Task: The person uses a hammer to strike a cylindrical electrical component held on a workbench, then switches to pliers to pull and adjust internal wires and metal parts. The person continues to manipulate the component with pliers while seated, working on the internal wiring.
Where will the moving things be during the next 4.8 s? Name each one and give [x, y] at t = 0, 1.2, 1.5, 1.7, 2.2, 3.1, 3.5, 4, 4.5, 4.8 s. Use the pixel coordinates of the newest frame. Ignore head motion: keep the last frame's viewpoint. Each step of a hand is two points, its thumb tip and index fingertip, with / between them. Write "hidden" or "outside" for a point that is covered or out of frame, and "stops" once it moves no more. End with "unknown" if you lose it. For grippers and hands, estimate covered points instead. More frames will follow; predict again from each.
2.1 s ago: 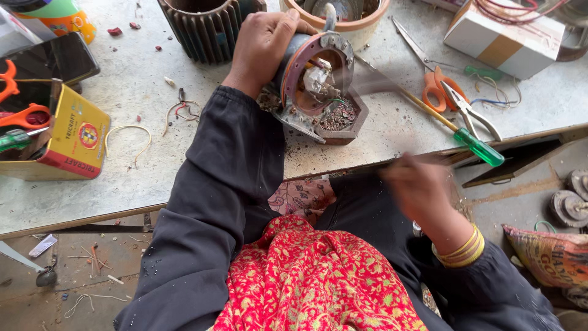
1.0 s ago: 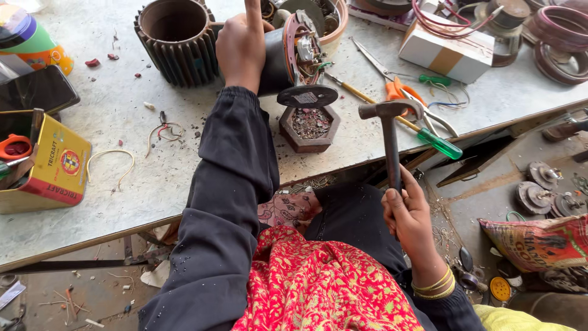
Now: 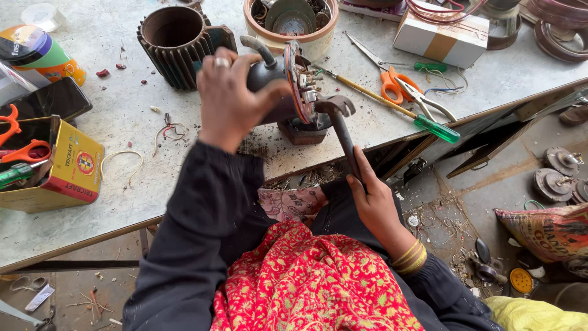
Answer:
claw hammer: [347, 143] [486, 150] [458, 121] [411, 167] [381, 170] [389, 133] [368, 143] [378, 129] [361, 111] [370, 130]
left hand: [284, 89]/[253, 71] [264, 43]/[262, 59] [266, 55]/[267, 65] [268, 48]/[262, 64] [270, 46]/[258, 56] [270, 40]/[259, 60] [281, 40]/[249, 74] [264, 39]/[251, 75] [263, 46]/[247, 73] [268, 45]/[251, 67]
right hand: [351, 178]/[359, 147] [441, 184]/[439, 171] [424, 173]/[436, 150] [367, 186]/[368, 169] [364, 183]/[374, 156] [382, 177]/[394, 143] [367, 185]/[374, 153] [381, 175]/[396, 136] [373, 161]/[390, 118] [364, 161]/[385, 117]

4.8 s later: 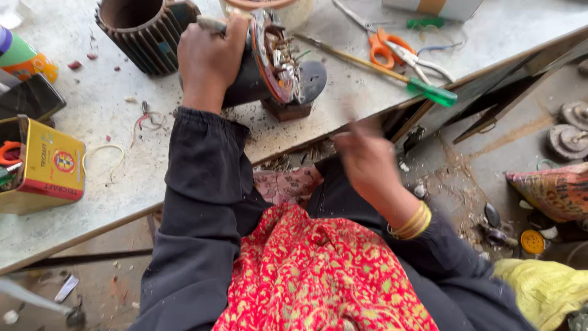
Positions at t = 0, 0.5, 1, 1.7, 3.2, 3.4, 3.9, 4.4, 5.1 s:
dark cylindrical electrical component: [254, 68] [251, 69] [256, 68] [251, 78] [233, 52] [244, 54] [241, 71] [239, 74] [237, 76]
claw hammer: [347, 106] [330, 96] [380, 91] [333, 114] [331, 124] [329, 126] [338, 121] [395, 34] [314, 90]
left hand: [237, 20]/[225, 48] [236, 17]/[225, 51] [239, 20]/[239, 40] [226, 41]/[232, 38] [210, 18]/[205, 31] [232, 31]/[217, 41] [214, 32]/[224, 47] [216, 46]/[223, 48] [216, 52]/[215, 41]
right hand: [344, 140]/[362, 89] [363, 146]/[387, 98] [376, 136]/[392, 92] [349, 143]/[326, 132] [333, 160]/[336, 131] [331, 160]/[336, 130] [336, 159]/[343, 129] [386, 117]/[414, 67] [328, 133]/[326, 81]

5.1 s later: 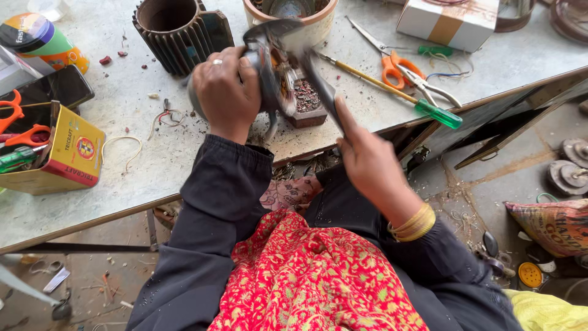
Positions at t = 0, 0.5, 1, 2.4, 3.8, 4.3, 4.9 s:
dark cylindrical electrical component: [257, 81] [255, 79] [258, 84] [257, 82] [261, 111] [262, 113] [256, 122]
claw hammer: [329, 99] [331, 105] [348, 99] [378, 104] [365, 102] [367, 111] [367, 111]
left hand: [241, 57]/[240, 48] [247, 62]/[238, 51] [250, 69]/[237, 50] [244, 64]/[226, 54] [228, 116]/[225, 84] [237, 136]/[233, 86] [254, 146]/[233, 76]
right hand: [338, 141]/[341, 92] [337, 141]/[339, 96] [357, 129]/[367, 83] [364, 126]/[386, 83] [367, 119]/[364, 99] [447, 105]/[441, 95] [447, 96]/[446, 92]

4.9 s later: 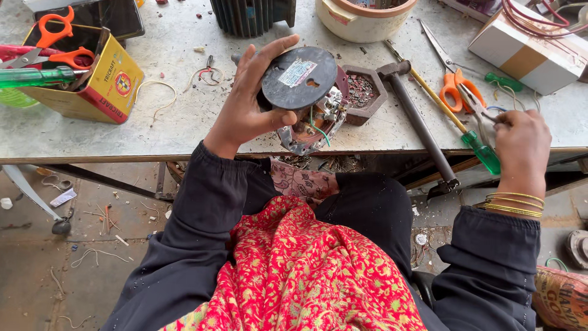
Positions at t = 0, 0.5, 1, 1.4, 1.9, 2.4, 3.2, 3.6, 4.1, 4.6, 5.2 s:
dark cylindrical electrical component: [301, 101] [304, 96] [309, 89] [308, 84] [308, 83] [303, 83] [308, 73] [292, 39] [318, 55] [308, 75] [308, 75]
claw hammer: [416, 120] [416, 120] [416, 120] [416, 120] [416, 120] [416, 120] [408, 110] [404, 117] [412, 112] [400, 116] [426, 130]
metal pliers: [481, 112] [453, 172] [355, 153] [356, 145] [354, 129] [345, 140] [480, 100] stops
left hand: [292, 127]/[289, 45] [303, 102]/[287, 49] [314, 90]/[294, 42] [313, 90]/[291, 42] [323, 96]/[295, 39] [318, 68]/[304, 42] [313, 66]/[294, 32] [278, 52]/[249, 16] [299, 88]/[294, 63] [320, 16]/[312, 36] [323, 22]/[312, 36]
right hand: [502, 128]/[502, 123] [447, 161]/[441, 154] [347, 169]/[342, 160] [361, 149]/[342, 155] [353, 151]/[354, 143] [353, 151]/[364, 149] [399, 128]/[419, 110] [401, 129]/[414, 115] [405, 127]/[417, 121] [398, 145]/[389, 138] [408, 172]/[429, 134]

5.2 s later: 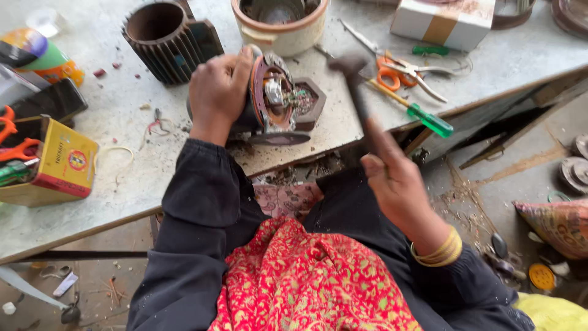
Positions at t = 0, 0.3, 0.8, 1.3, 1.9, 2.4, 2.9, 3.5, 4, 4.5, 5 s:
dark cylindrical electrical component: [253, 97] [251, 95] [251, 97] [248, 96] [250, 91] stops
claw hammer: [363, 115] [337, 126] [325, 131] [365, 97] [380, 101] [385, 88] [361, 101] [333, 111] [332, 116] [332, 112] [328, 118]
left hand: [247, 48]/[247, 62] [246, 48]/[248, 64] [245, 47]/[243, 66] [244, 48]/[242, 68] [239, 46]/[238, 64] [239, 44]/[236, 65] [235, 47]/[233, 63] [236, 46]/[235, 66] [230, 47]/[230, 79] [231, 45]/[234, 64] [228, 50]/[230, 62]
right hand: [362, 156]/[369, 117] [366, 168]/[368, 132] [336, 168]/[336, 130] [371, 165]/[386, 119] [385, 153]/[397, 106] [378, 150]/[394, 103] [361, 144]/[369, 107] [337, 144]/[341, 106] [342, 146]/[345, 118] [342, 147]/[341, 130] [335, 155]/[333, 120]

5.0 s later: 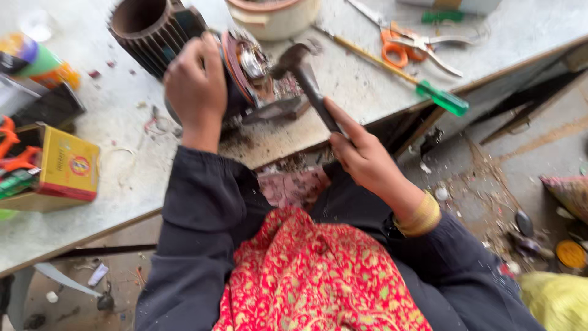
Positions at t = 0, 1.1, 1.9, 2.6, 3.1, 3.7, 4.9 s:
dark cylindrical electrical component: [233, 78] [231, 75] [245, 67] [252, 61] [251, 72] [250, 68] [241, 67]
claw hammer: [318, 103] [378, 93] [376, 89] [376, 86] [390, 66] [339, 68] [379, 34]
left hand: [208, 36]/[214, 49] [241, 113]/[209, 40] [225, 60]/[197, 24] [269, 87]/[222, 36] [275, 113]/[228, 47] [276, 108]/[223, 43] [267, 100]/[211, 40]
right hand: [332, 140]/[329, 102] [378, 122]/[385, 85] [376, 120]/[384, 84] [376, 122]/[386, 82] [381, 132]/[412, 77] [337, 117]/[340, 64] [381, 101]/[388, 51]

